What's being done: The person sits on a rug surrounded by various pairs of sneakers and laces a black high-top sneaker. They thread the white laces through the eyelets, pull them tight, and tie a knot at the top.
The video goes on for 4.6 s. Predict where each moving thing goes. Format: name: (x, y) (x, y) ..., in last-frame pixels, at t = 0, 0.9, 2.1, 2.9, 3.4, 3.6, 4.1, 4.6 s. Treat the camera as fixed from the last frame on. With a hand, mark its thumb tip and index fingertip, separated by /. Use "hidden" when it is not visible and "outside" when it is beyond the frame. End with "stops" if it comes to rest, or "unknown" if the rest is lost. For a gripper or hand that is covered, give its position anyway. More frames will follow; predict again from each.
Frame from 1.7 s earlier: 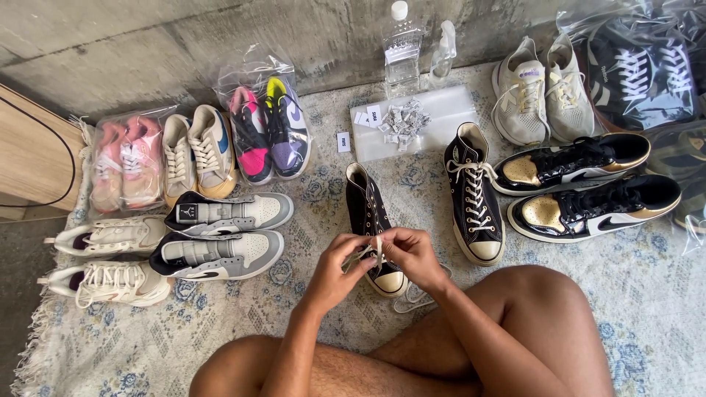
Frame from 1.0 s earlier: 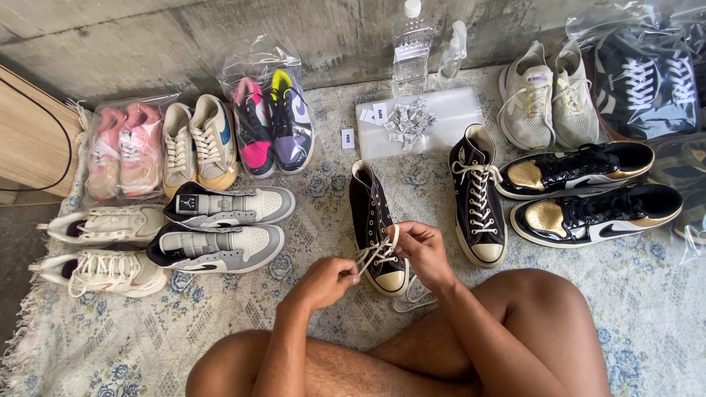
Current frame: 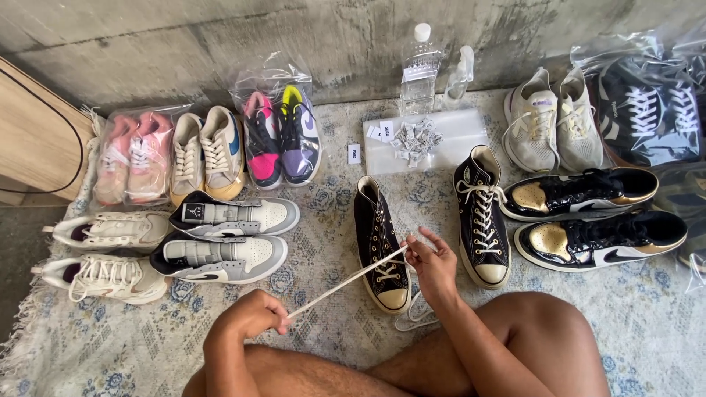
left hand: (286, 325)/(284, 330) (294, 334)/(287, 325) (380, 254)/(385, 250) (378, 255)/(383, 250) (380, 256)/(384, 253) (380, 257)/(384, 253) (381, 260)/(385, 249) (372, 259)/(380, 253)
right hand: (416, 243)/(422, 230) (424, 235)/(422, 228) (399, 247)/(403, 242) (395, 250)/(399, 249) (392, 250)/(399, 247) (392, 253)/(396, 251) stops

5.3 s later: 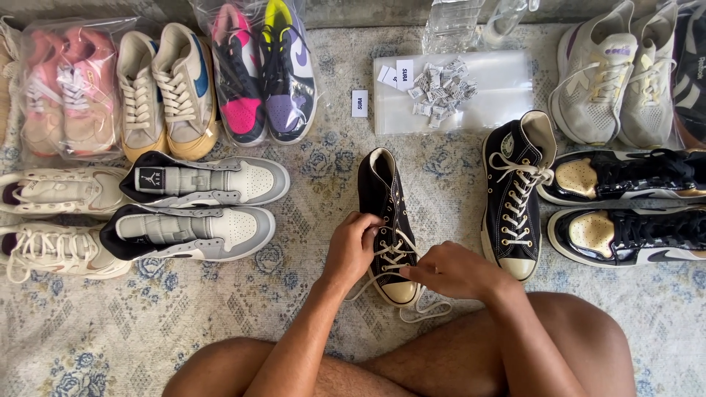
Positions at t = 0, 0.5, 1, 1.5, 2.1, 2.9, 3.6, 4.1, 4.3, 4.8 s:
white shoelace: (394, 253) (394, 251) (393, 256) (396, 237) (402, 244) (402, 241) (400, 253) (406, 251) (407, 250) (414, 250)
right hand: (408, 274)/(447, 292) (399, 266)/(421, 279) (402, 235)/(404, 235) (372, 264)/(372, 259) (379, 283)/(381, 276) (379, 275)/(380, 276) (566, 236)/(560, 231) (506, 215)/(490, 206) (454, 228)/(450, 212) (457, 229)/(456, 229)

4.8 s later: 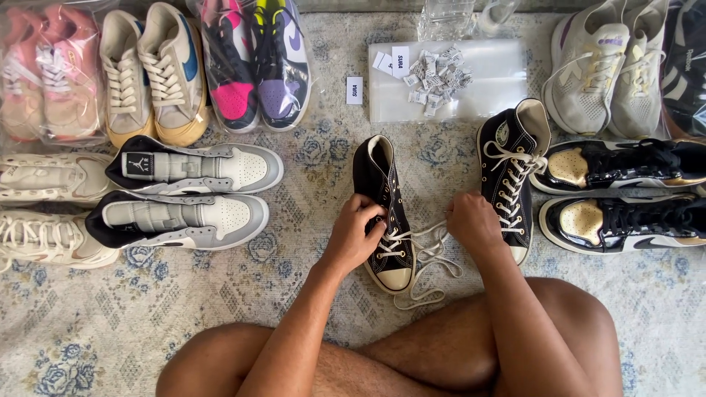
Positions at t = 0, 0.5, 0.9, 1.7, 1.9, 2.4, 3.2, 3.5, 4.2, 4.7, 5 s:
white shoelace: (410, 238) (404, 239) (393, 240) stops
left hand: (382, 226)/(384, 219) (384, 227)/(384, 219) (385, 228)/(385, 218) (383, 221)/(384, 218) (383, 223)/(385, 219) (382, 219)/(382, 217) (358, 201)/(362, 199) (341, 190)/(345, 189) (380, 216)/(379, 212) (389, 224)/(385, 217) (375, 214)/(372, 214)
right hand: (453, 217)/(452, 217) (432, 206)/(428, 197) (405, 224)/(402, 213) (397, 241)/(401, 233) (400, 241)/(407, 240) (406, 234)/(408, 233) (408, 243)/(412, 242) stops

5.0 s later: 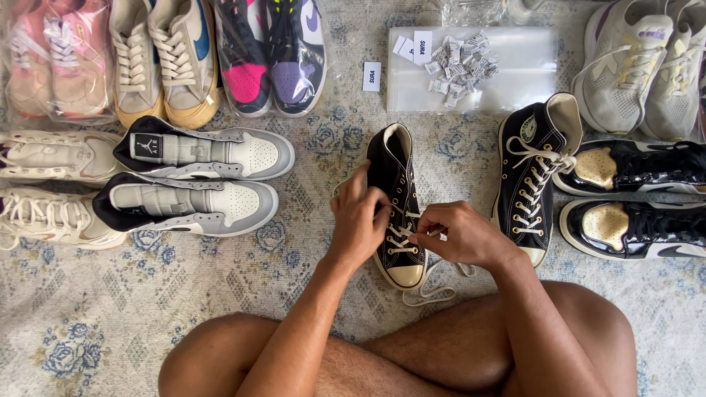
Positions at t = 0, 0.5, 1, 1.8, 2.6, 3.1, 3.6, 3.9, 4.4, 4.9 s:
left hand: (388, 207)/(386, 206) (380, 206)/(380, 198) (387, 208)/(385, 206) (391, 210)/(389, 199) (390, 209)/(388, 209) (350, 198)/(345, 201) (398, 215)/(399, 206) (395, 214)/(393, 213) (375, 203)/(373, 202) (374, 206)/(374, 206)
right hand: (421, 240)/(426, 240) (418, 240)/(425, 242) (422, 237)/(424, 242) (422, 228)/(428, 230) (420, 228)/(425, 233) (416, 224)/(420, 224) (417, 226)/(416, 223) (416, 225)/(416, 222) (405, 214)/(418, 221) (404, 221)/(406, 219)

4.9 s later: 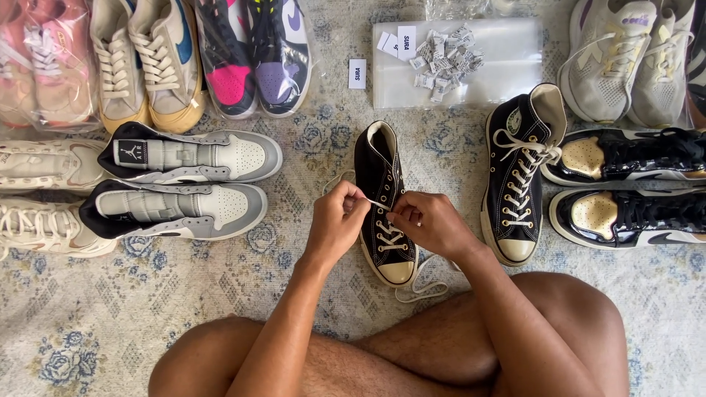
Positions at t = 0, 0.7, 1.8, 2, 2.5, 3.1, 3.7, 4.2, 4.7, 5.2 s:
white shoelace: (388, 229) (390, 229) (389, 231) (389, 230) (389, 232) (389, 232) (389, 230) (389, 231) (396, 233) (406, 209)
left hand: (364, 205)/(364, 205) (390, 208)/(366, 212) (373, 217)/(369, 221) (366, 223)/(368, 226) (369, 229)/(369, 233) (377, 223)/(371, 226) (364, 227)/(362, 232) (367, 241)/(363, 250) (393, 237)/(394, 244) (402, 230)/(416, 228)
right hand: (395, 220)/(397, 217) (397, 214)/(406, 215) (402, 220)/(395, 216) (399, 225)/(400, 219) (399, 234)/(392, 226) (398, 232)/(394, 220) (409, 225)/(406, 217) (410, 226)/(407, 219) (395, 225)/(386, 215) (461, 159)/(449, 166)

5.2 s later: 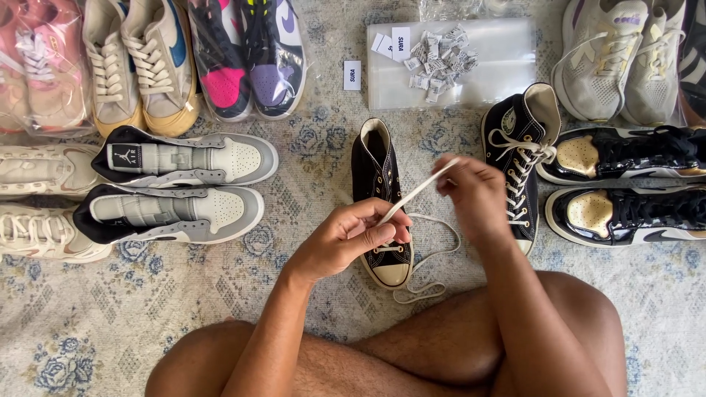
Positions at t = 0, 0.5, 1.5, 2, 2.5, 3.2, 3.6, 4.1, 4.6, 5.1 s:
white shoelace: (399, 210) (414, 206) (407, 214) (397, 222) (398, 222) (402, 229) (387, 246) (382, 225) (378, 223) (375, 232)
black high-top sneaker: (379, 201) (379, 201) (379, 201) (379, 201) (378, 198) (378, 195) (381, 212) (372, 216) stops
left hand: (394, 230)/(409, 228) (388, 218)/(394, 227) (402, 243)/(408, 242) (383, 231)/(377, 220) (389, 226)/(377, 225) (385, 224)/(382, 224) (385, 228)/(381, 229) (371, 214)/(373, 215) (365, 209)/(365, 209) (368, 211)/(365, 214)
right hand: (453, 159)/(442, 166) (532, 138)/(516, 142) (421, 216)/(409, 204) (415, 228)/(415, 238) (410, 231)/(414, 246) (472, 259)/(469, 273) (364, 278)/(351, 299) (400, 229)/(398, 216) (390, 241)/(389, 228) (394, 250)/(387, 247)

